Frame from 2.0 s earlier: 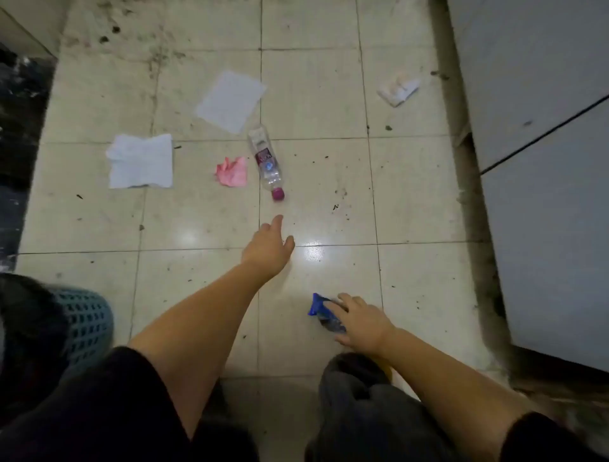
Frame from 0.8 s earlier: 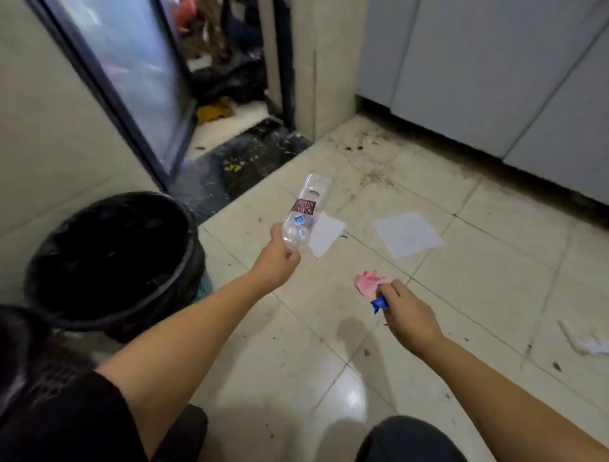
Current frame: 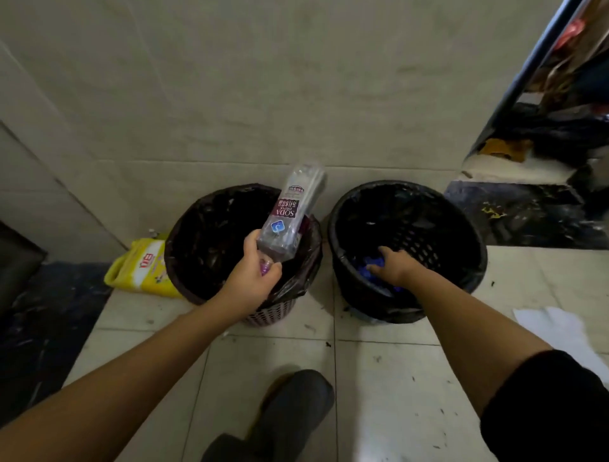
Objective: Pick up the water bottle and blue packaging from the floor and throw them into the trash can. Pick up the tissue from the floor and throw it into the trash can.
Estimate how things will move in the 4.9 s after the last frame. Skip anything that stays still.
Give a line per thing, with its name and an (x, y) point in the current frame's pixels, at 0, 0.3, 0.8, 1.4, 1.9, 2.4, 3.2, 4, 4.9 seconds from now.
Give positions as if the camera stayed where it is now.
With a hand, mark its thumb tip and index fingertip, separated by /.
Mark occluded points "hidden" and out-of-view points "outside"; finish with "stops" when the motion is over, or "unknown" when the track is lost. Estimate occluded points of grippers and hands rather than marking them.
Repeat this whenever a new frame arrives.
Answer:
clear water bottle with purple cap: (289, 213) (250, 232) (263, 271) hidden hidden hidden hidden hidden hidden
wrinkled white tissue: (561, 333) (561, 333) (561, 333) (561, 333) (561, 333) (546, 335) (582, 294) (365, 282) hidden
crumpled pink tissue: outside outside outside outside outside outside outside (401, 283) hidden
left hand: (280, 261)/(267, 224) (237, 261)/(224, 239) (246, 295)/(237, 281) (361, 225)/(360, 208) outside (565, 376)/(579, 355) (575, 307)/(583, 305) (376, 284)/(375, 277) outside
right hand: (366, 264)/(382, 246) (298, 235)/(313, 212) (307, 242)/(317, 213) (433, 247)/(447, 220) outside outside outside (414, 281)/(412, 281) outside

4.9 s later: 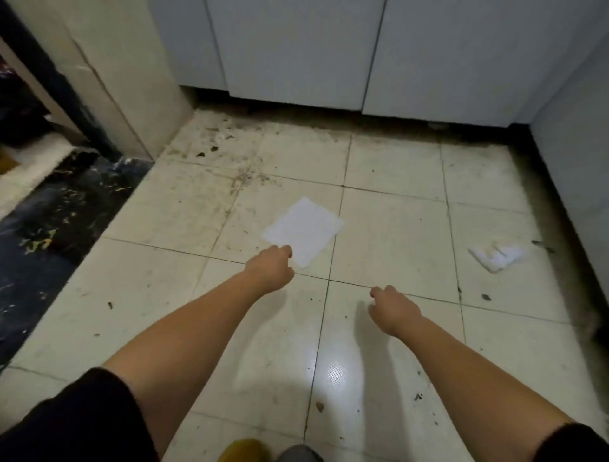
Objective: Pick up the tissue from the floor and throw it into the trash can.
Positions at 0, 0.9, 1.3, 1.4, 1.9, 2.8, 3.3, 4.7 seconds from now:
square white tissue: (304, 231) (351, 239) (429, 245) (438, 253) (395, 245) outside outside outside
folded stained tissue: (496, 255) (496, 255) (480, 257) (477, 260) (436, 221) outside outside outside
left hand: (289, 265)/(288, 251) (353, 231)/(351, 238) (419, 230)/(419, 239) (429, 237)/(429, 245) (380, 231)/(380, 238) outside outside outside/(108, 445)
right hand: (374, 301)/(373, 292) (403, 273)/(403, 267) (492, 256)/(492, 239) (494, 266)/(487, 243) (443, 225)/(447, 227) outside outside (231, 365)/(267, 344)

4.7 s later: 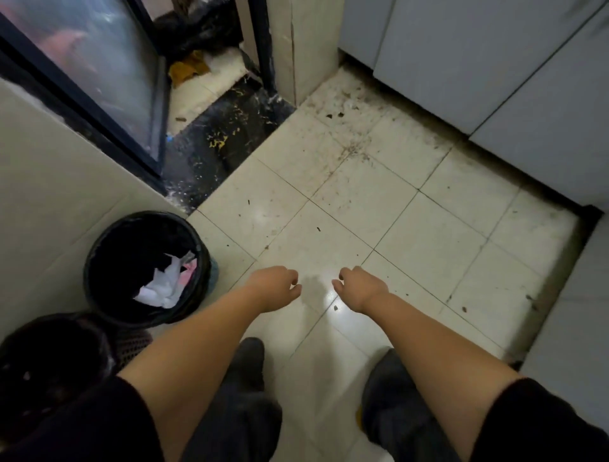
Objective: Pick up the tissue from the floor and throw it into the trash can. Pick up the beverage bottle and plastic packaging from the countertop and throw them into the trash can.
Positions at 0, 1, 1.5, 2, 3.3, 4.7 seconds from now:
clear plastic bag: hidden hidden hidden hidden outside (37, 415)
red beverage bottle: hidden hidden hidden hidden outside (65, 374)

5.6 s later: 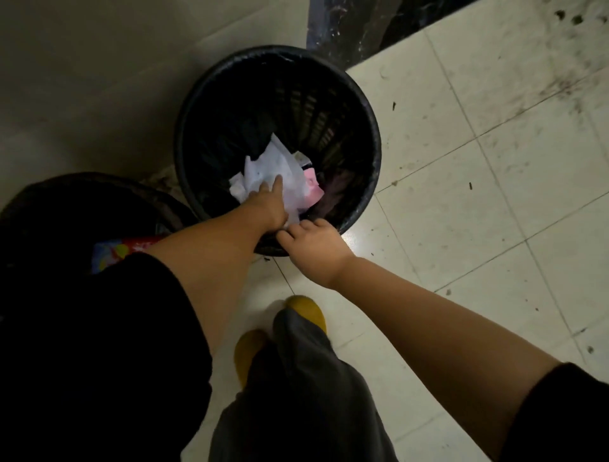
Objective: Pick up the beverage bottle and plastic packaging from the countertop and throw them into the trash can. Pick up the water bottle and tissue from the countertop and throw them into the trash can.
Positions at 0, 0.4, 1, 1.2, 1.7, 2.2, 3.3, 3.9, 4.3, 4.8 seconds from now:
left hand: (287, 211)/(277, 175) (144, 98)/(150, 52) unknown
right hand: (302, 257)/(289, 242) (351, 265)/(338, 194) unknown

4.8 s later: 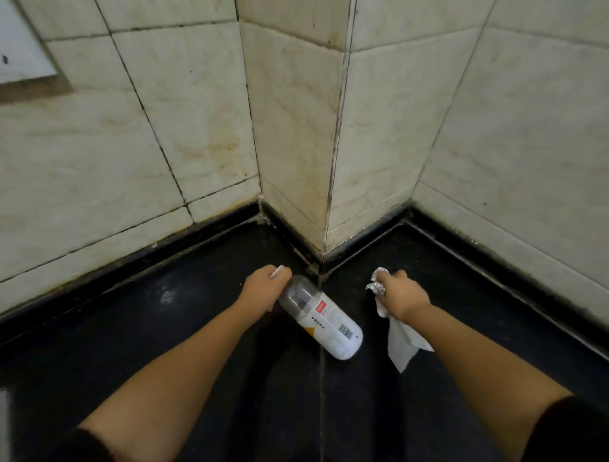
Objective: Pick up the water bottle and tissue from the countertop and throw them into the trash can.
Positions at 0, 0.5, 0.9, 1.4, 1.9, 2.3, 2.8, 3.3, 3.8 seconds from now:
water bottle with white and yellow label: (321, 317) (387, 459) outside hidden hidden hidden hidden hidden hidden
rectangular white tissue: (402, 335) (490, 457) outside hidden hidden hidden hidden hidden hidden
crumpled foil ball: (378, 282) (466, 394) outside hidden hidden hidden hidden hidden hidden
left hand: (288, 268)/(285, 284) (311, 430)/outside unknown
right hand: (382, 295)/(378, 280) (475, 413)/(471, 387) outside unknown

